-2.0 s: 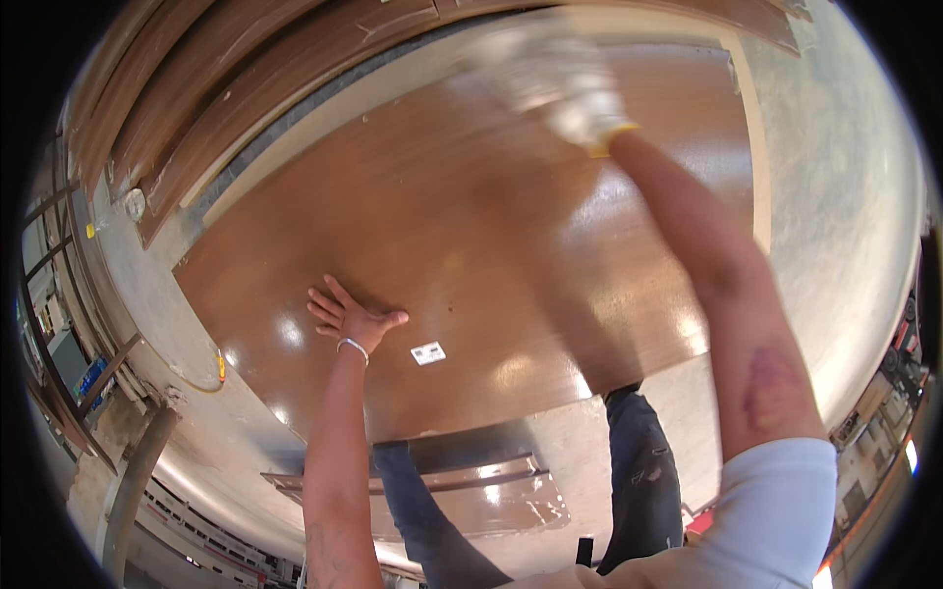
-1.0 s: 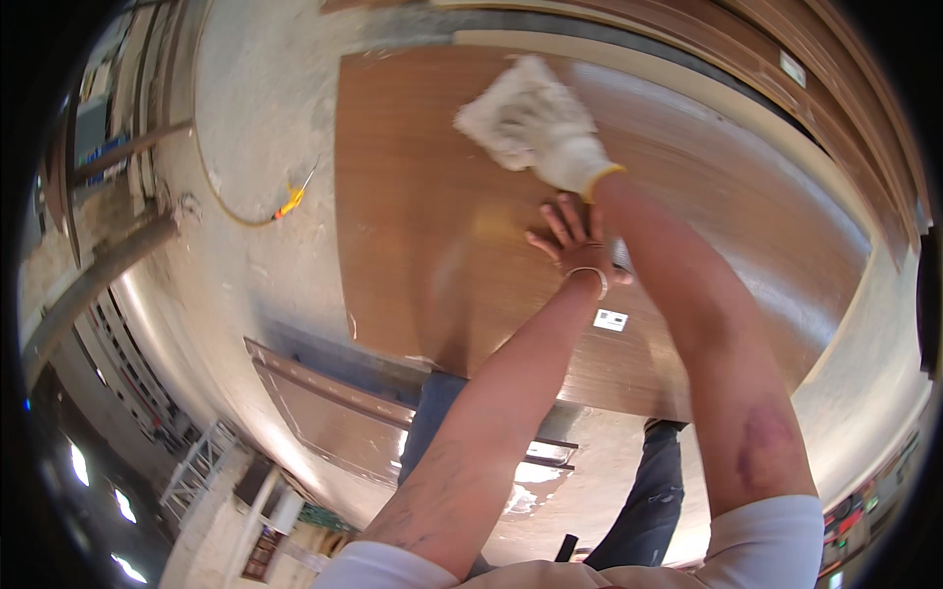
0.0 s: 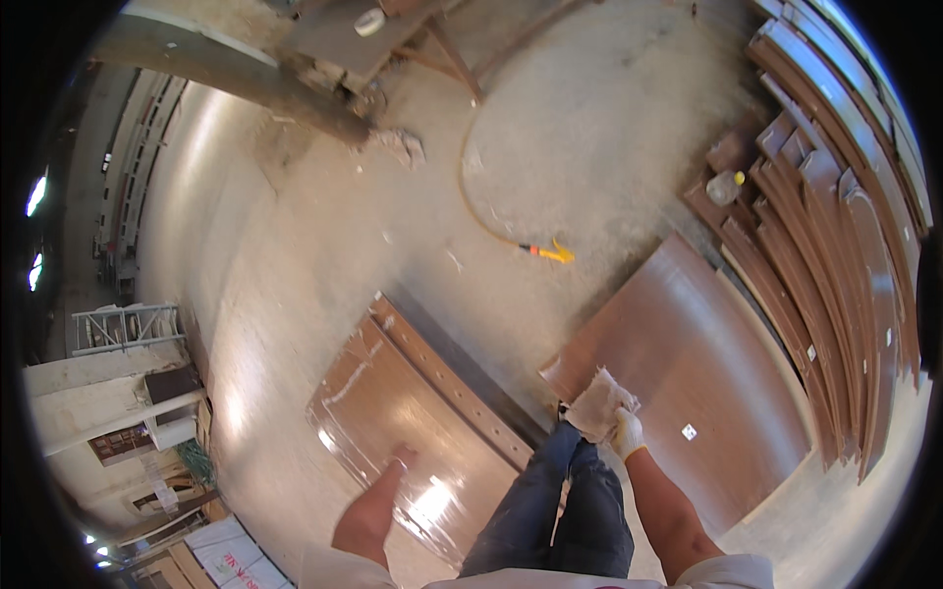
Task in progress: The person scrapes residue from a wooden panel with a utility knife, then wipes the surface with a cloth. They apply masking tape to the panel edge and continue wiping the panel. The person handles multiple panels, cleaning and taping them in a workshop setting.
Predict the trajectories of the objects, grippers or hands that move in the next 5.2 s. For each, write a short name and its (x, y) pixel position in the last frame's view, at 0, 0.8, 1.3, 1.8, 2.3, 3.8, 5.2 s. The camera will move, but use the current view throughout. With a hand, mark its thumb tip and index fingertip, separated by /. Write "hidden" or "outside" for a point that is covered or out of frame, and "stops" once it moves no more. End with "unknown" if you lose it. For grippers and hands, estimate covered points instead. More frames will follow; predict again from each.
off-white wiping cloth: (598, 405) (582, 437) (531, 427) (641, 414) (672, 425) stops
roll of masking tape: (370, 22) (370, 22) (402, 74) (666, 425) (678, 546) outside outside
left hand: (417, 449)/(414, 449) (364, 80)/(363, 60) (388, 91)/(387, 88) (627, 382)/(628, 396) (676, 481)/(672, 504) outside outside
right hand: (617, 409)/(616, 398) (590, 430)/(591, 422) (545, 426)/(539, 424) (628, 425)/(642, 429) (630, 532)/(678, 523) outside outside

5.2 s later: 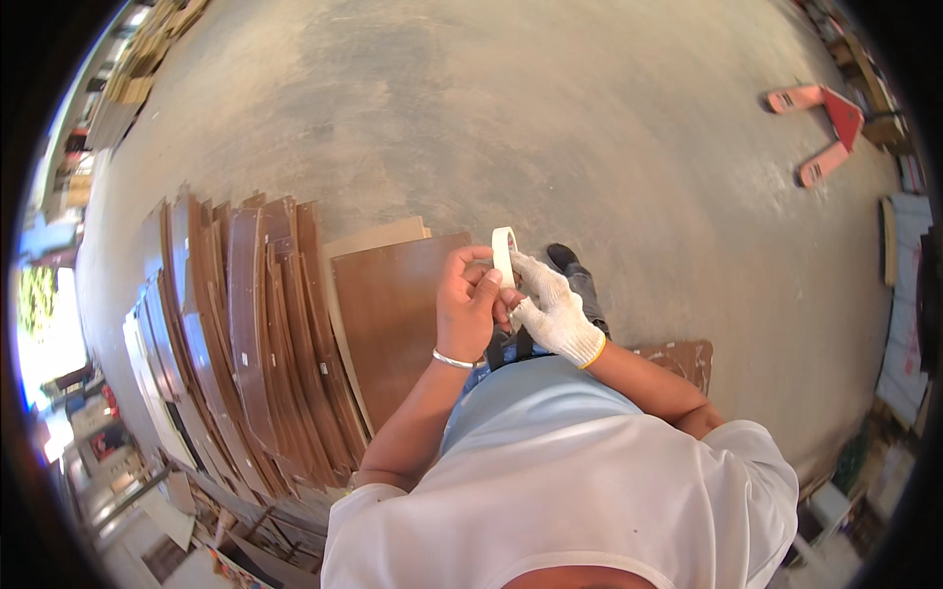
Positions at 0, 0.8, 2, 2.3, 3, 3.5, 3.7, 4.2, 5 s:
roll of masking tape: (505, 258) (528, 187) (522, 213) (518, 221) (518, 235) (518, 234) (517, 232) (523, 230) (503, 273)
left hand: (496, 270)/(491, 252) (512, 237)/(504, 230) (539, 251)/(531, 243) (536, 260)/(528, 252) (537, 277)/(525, 273) (536, 277)/(527, 274) (535, 273)/(525, 270) (526, 270)/(522, 264) (510, 285)/(501, 282)
right hand: (507, 298)/(502, 263) (549, 242)/(536, 217) (548, 263)/(527, 238) (544, 266)/(524, 240) (547, 278)/(527, 260) (546, 276)/(526, 261) (545, 274)/(525, 258) (547, 262)/(531, 252) (527, 288)/(517, 279)

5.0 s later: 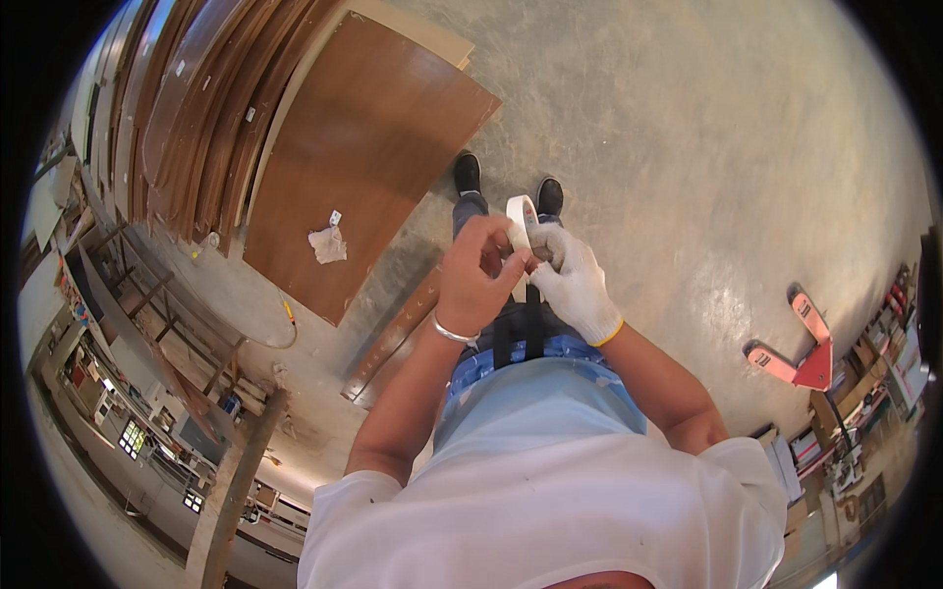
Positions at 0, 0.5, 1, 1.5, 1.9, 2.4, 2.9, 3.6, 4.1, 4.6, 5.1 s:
roll of masking tape: (522, 225) (493, 197) (494, 148) (485, 116) (488, 116) (496, 127) (507, 125) (495, 127) (496, 133) (512, 132) (522, 126)
short strip of masking tape: hidden hidden hidden hidden hidden hidden hidden hidden hidden (490, 113) (476, 93)
left hand: (519, 251)/(513, 238) (480, 209)/(484, 203) (489, 157)/(490, 154) (481, 124)/(478, 123) (484, 126)/(484, 124) (494, 129)/(497, 129) (504, 132)/(504, 131) (491, 121)/(489, 119) (491, 126)/(492, 125) (488, 107)/(488, 103) (478, 91)/(473, 88)
right hand: (528, 263)/(526, 239) (493, 214)/(494, 212) (495, 163)/(494, 161) (485, 125)/(485, 124) (488, 125)/(485, 124) (500, 120)/(494, 120) (511, 115)/(502, 118) (503, 130)/(500, 111) (499, 133)/(499, 120) (521, 122)/(518, 116) (530, 122)/(527, 115)

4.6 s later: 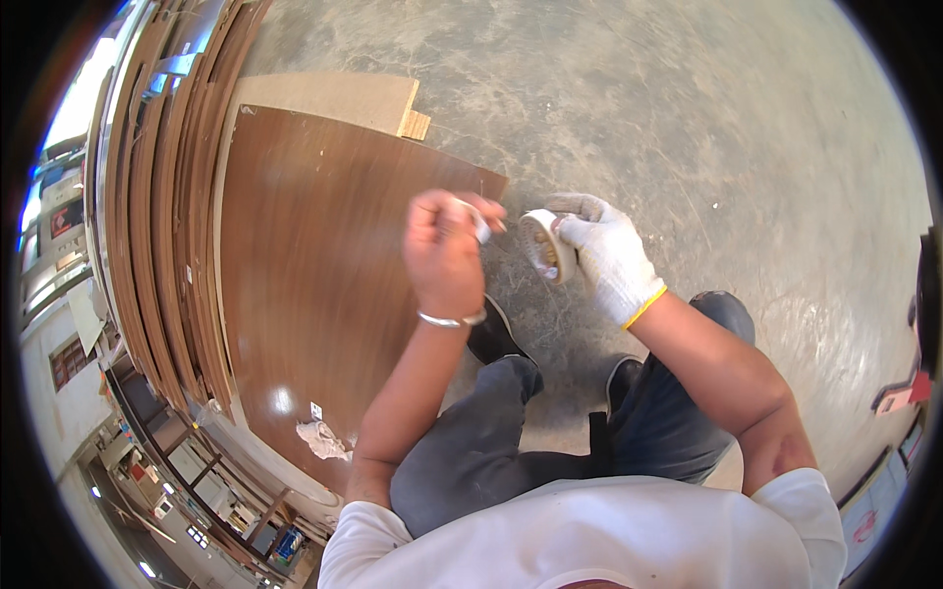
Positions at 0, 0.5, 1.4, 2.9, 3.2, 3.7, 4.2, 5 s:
roll of masking tape: (545, 246) (563, 226) (558, 231) (553, 232) (554, 231) (552, 230) (552, 229) (564, 228)
short strip of masking tape: (474, 219) (461, 176) (469, 168) (470, 169) (469, 169) (468, 168) (467, 167) (472, 161)
left hand: (462, 206)/(460, 198) (460, 171)/(449, 167) (467, 172)/(456, 165) (470, 175)/(461, 162) (471, 174)/(460, 160) (475, 171)/(456, 162) (438, 157)/(421, 163) (498, 166)/(471, 189)
right hand: (557, 219)/(549, 204) (578, 212)/(568, 196) (573, 221)/(561, 201) (563, 225)/(552, 205) (564, 224)/(553, 204) (564, 224)/(552, 202) (565, 223)/(553, 202) (579, 214)/(574, 195)

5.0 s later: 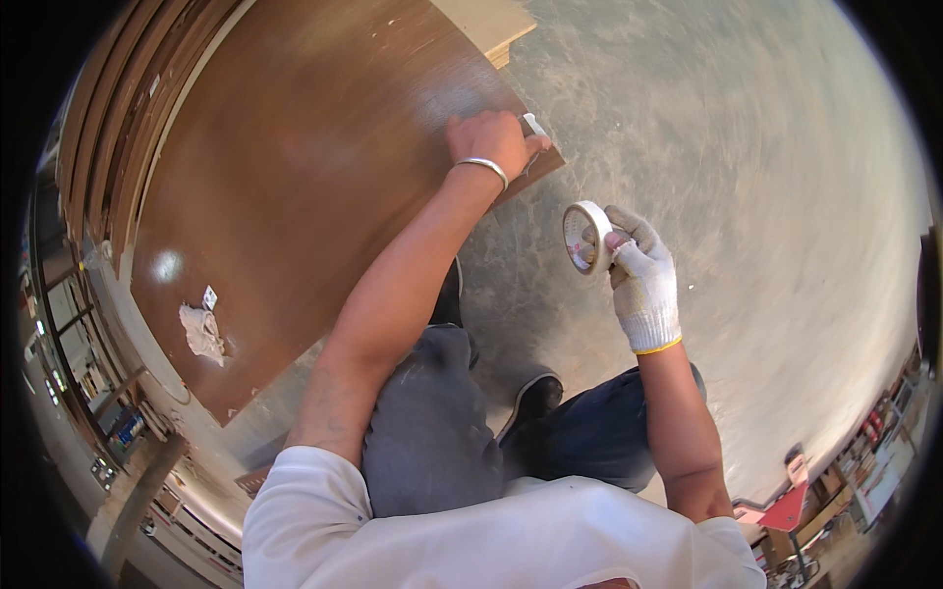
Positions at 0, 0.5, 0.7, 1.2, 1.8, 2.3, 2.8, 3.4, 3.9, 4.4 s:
off-white wiping cloth: (202, 333) (202, 333) (202, 333) (202, 333) (202, 333) (204, 326) (254, 377) (302, 358) (288, 526) (194, 513)
large glossy brown wooden panel: (309, 177) (309, 177) (309, 177) (309, 177) (309, 177) (309, 177) (295, 193) (305, 184) (326, 284) (268, 247)
roll of masking tape: (586, 237) (595, 229) (634, 227) (630, 233) (628, 198) (630, 194) (604, 181) (593, 176) hidden hidden
left hand: (550, 145)/(505, 148) (550, 188)/(554, 147) (566, 214)/(581, 172) (552, 127)/(548, 88) (531, 210)/(539, 165) (236, 336)/(215, 332) (248, 390)/(241, 387) (275, 355)/(282, 339) (245, 510)/(245, 500) (146, 520)/(150, 502)
right hand: (613, 235)/(608, 214) (629, 226)/(621, 201) (668, 221)/(655, 199) (671, 220)/(664, 185) (645, 187)/(636, 155) (638, 167)/(620, 137) (580, 139)/(574, 140) (572, 118)/(561, 119) (874, 197)/(835, 184) unknown

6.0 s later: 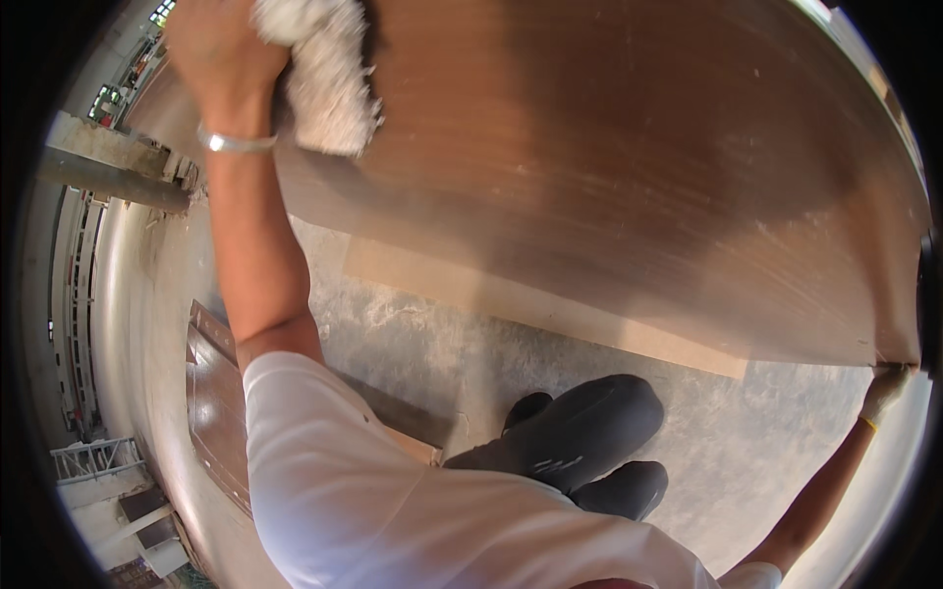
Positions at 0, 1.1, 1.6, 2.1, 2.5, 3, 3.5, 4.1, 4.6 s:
off-white wiping cloth: (327, 71) (184, 41) (561, 319) (569, 327) (534, 321) (528, 332) (513, 375) (493, 394) (489, 388)
large glossy brown wooden panel: (575, 140) (618, 183) (632, 145) (628, 171) (634, 159) (635, 186) (586, 206) (558, 259) (559, 260)
left hand: outside (158, 46)/(137, 53) (552, 302)/(559, 314) (527, 293)/(561, 303) (499, 277)/(524, 284) (497, 288)/(517, 296) (475, 337)/(494, 339) (466, 364)/(477, 361) (464, 359)/(477, 358)
right hand: (907, 361)/(909, 346) (872, 412)/(874, 382) (877, 414)/(874, 391) (889, 421)/(892, 401) (886, 405)/(890, 385) (870, 375)/(876, 357) (852, 316)/(849, 302) (778, 277)/(770, 276) (765, 273)/(760, 275)

